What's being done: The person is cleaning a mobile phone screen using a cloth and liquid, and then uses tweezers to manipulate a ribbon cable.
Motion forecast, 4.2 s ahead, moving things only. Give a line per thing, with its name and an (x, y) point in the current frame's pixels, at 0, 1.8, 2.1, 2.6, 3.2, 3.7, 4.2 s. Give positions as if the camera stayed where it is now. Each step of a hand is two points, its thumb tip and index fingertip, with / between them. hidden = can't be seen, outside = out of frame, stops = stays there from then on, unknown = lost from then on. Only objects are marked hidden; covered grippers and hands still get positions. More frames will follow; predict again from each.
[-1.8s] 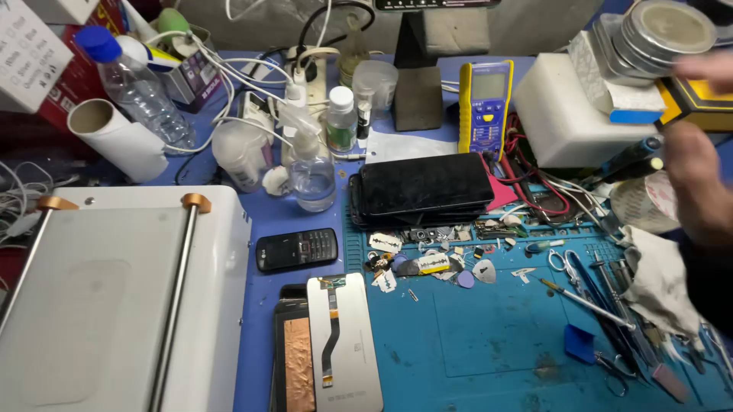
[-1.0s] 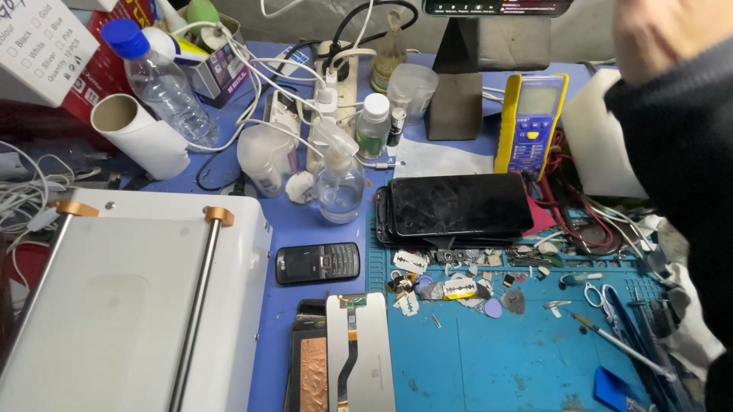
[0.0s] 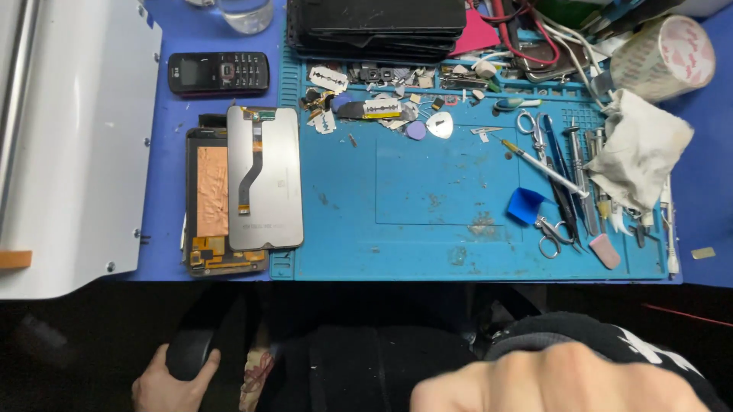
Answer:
white cleaning cloth: (636, 149) (543, 284) (439, 315) (338, 192) (349, 197) (403, 192) (434, 204)
left hand: (211, 355)/(186, 361) (468, 357)/(440, 265) (396, 372)/(348, 324) (336, 345)/(341, 324) (340, 323)/(340, 324) (407, 345)/(417, 347) (437, 342)/(451, 331)
right hand: outside (588, 337)/(596, 281) (433, 364)/(407, 263) (334, 192)/(306, 159) (355, 196)/(306, 181) (414, 187)/(369, 172) (433, 223)/(449, 180)

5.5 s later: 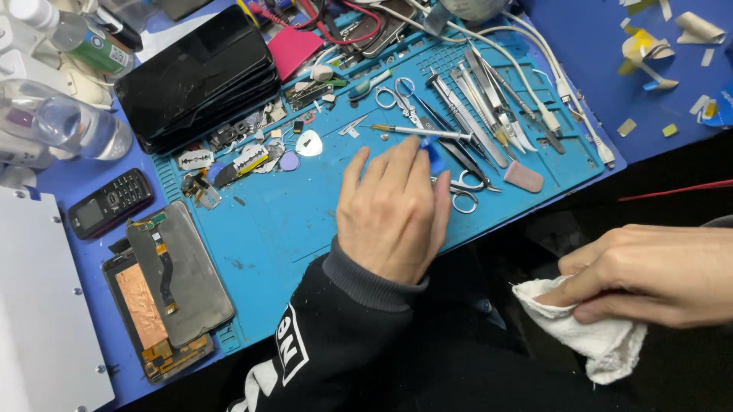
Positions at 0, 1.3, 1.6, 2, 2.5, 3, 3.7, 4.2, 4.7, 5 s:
white cleaning cloth: (586, 330) (493, 330) (614, 331) (561, 316) (574, 317) (466, 214) (430, 230) (432, 224) stops
cracked phone screen with silver back and ribbon cable: (181, 275) (181, 275) (181, 275) (181, 275) (181, 275) (181, 275) (181, 275) (192, 297) (225, 280) (246, 264)
small blue plastic piece: (434, 157) (473, 89) stops
small metal scissors: (458, 189) (458, 189) (458, 189) (505, 186) (524, 98) (513, 117) stops
left hand: (443, 177)/(423, 150) (403, 318)/(411, 307) (435, 249)/(438, 219) (486, 194)/(476, 196) (517, 69)/(500, 74) (227, 327)/(199, 318) (199, 240)/(78, 219) (159, 282)/(112, 247) (163, 304)/(140, 290) (250, 287)/(282, 251)
right hand: (589, 311)/(553, 315) (520, 309)/(505, 328) (617, 310)/(597, 322) (564, 306)/(547, 311) (583, 316)/(564, 316) (493, 219)/(486, 201) (456, 234)/(450, 214) (458, 230)/(451, 210) (455, 227)/(449, 205) (457, 225)/(450, 204)

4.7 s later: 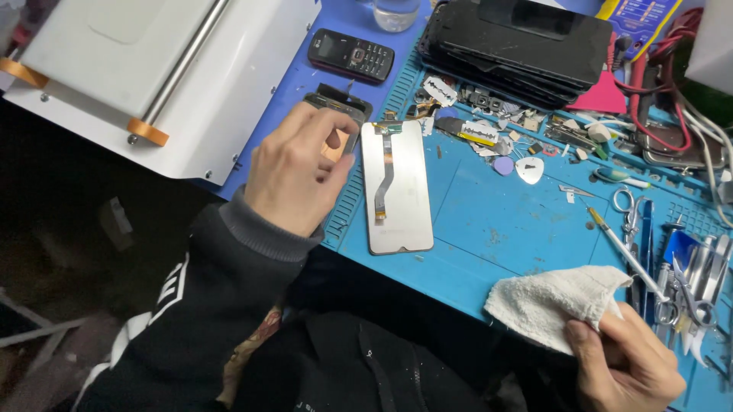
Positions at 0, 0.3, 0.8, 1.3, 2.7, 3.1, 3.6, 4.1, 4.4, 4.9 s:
white cleaning cloth: (555, 304) (556, 305) (553, 302) (549, 291) (579, 281) (573, 235) (701, 312) (507, 243) (458, 235) (468, 281)
cracked phone screen with silver back and ribbon cable: (397, 187) (399, 190) (397, 183) (396, 187) (495, 244) (492, 261) (497, 259) stops
left hand: (340, 156)/(349, 133) (373, 206)/(430, 208) (408, 205)/(421, 206) (412, 195)/(422, 197) (462, 236)/(457, 224) (445, 290)/(437, 235) (405, 286)/(404, 181) (451, 297)/(440, 190) (450, 302)/(432, 179) (448, 315)/(444, 191)
right hand: (570, 327)/(585, 307) (572, 326)/(587, 307) (570, 324)/(582, 309) (566, 313)/(581, 294) (553, 328)/(592, 287) (563, 283)/(572, 254) (586, 289)/(606, 272) (508, 295)/(485, 252) (456, 284)/(436, 243) (497, 352)/(460, 293)

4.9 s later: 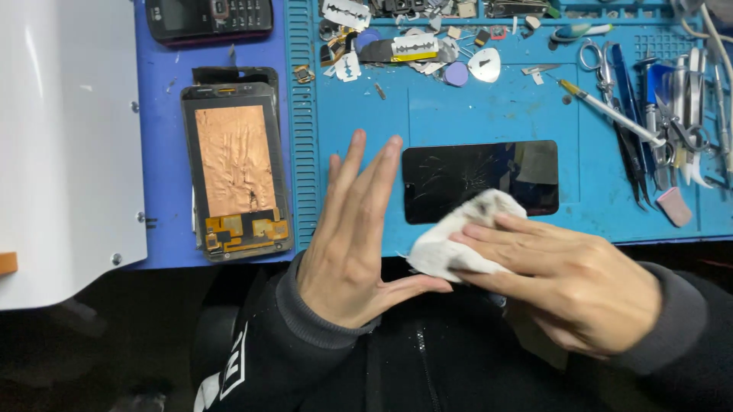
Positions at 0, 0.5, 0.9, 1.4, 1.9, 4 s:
white cleaning cloth: (464, 238) (461, 172) (601, 167) (562, 135) (571, 152) (635, 253)
cracked phone screen with silver back and ribbon cable: (480, 181) (480, 181) (480, 181) (480, 181) (480, 181) (520, 196)
left hand: (457, 290)/(395, 161) (475, 277)/(429, 163) (483, 272)/(444, 158) (483, 258)/(442, 154) (482, 269)/(448, 162) (486, 233)/(468, 141)
right hand: (522, 305)/(461, 262) (457, 247)/(438, 204) (598, 213)/(585, 183) (537, 181)/(536, 155) (566, 204)/(540, 173) (653, 262)/(641, 233)

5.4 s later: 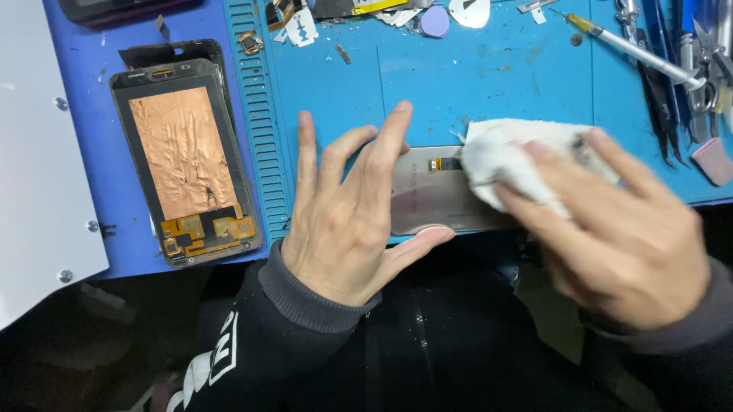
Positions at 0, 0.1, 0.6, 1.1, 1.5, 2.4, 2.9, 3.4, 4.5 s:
white cleaning cloth: (529, 162) (513, 159) (423, 172) (640, 158) (558, 158) (569, 118) (586, 223) (599, 303) (441, 292)
left hand: (447, 227)/(398, 115) (453, 231)/(398, 115) (407, 182)/(415, 125) (456, 216)/(430, 134) (467, 222)/(435, 146) (455, 209)/(435, 175) (458, 268)/(472, 256) (469, 324)/(470, 309) (426, 310)/(436, 307)
right hand: (547, 211)/(510, 180) (499, 221)/(463, 178) (405, 265)/(374, 240) (596, 197)/(582, 181) (532, 237)/(506, 204) (584, 208)/(542, 171) unknown

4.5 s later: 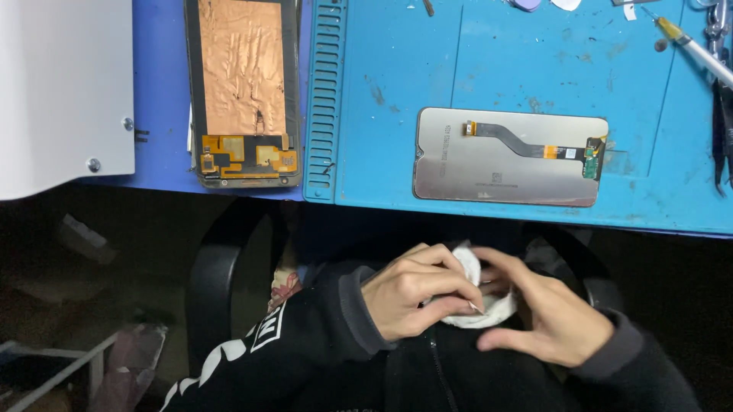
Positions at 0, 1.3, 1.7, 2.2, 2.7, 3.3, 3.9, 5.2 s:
white cleaning cloth: (475, 295) (514, 308) (551, 332) (579, 363) (570, 320) (614, 325) (574, 307) (351, 375)
left hand: (463, 308)/(475, 306) (497, 347)/(517, 352) (490, 373)/(504, 357) outside/(543, 329) (547, 349)/(564, 307) (520, 325)/(569, 308) (547, 322)/(552, 304) outside/(343, 375)
right hand: (487, 349)/(482, 255) (526, 312)/(533, 278) (579, 346)/(574, 283) (653, 385)/(642, 351) (631, 298)/(677, 249) (649, 339)/(628, 297) (609, 313)/(574, 299) unknown

